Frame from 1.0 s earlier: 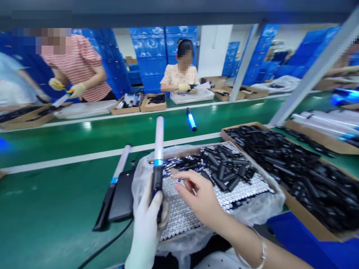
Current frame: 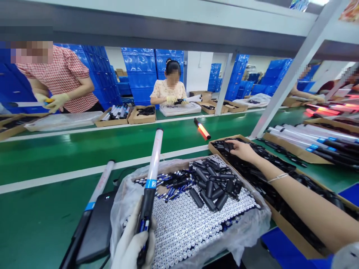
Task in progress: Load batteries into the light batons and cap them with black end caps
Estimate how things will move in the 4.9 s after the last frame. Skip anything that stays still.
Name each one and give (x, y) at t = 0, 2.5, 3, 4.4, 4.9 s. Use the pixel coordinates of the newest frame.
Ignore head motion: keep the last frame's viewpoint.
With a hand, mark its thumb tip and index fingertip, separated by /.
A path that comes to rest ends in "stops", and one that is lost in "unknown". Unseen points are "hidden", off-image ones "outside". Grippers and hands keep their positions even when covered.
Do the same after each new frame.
light baton with black handle and blue ring: (151, 185) (169, 152) stops
light baton with black handle and blue ring: (90, 207) (85, 217) (24, 237) outside (100, 224)
left hand: (151, 230)/(135, 206) (75, 254)/(82, 227) (56, 257)/(54, 255) (100, 261)/(121, 221) unknown
right hand: (231, 151)/(225, 141) (194, 200)/(186, 195) (158, 191)/(155, 191) unknown

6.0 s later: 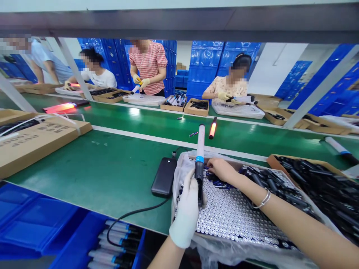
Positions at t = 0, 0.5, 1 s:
right hand: (209, 168)/(208, 167) (208, 186)/(200, 188) (210, 180)/(201, 183)

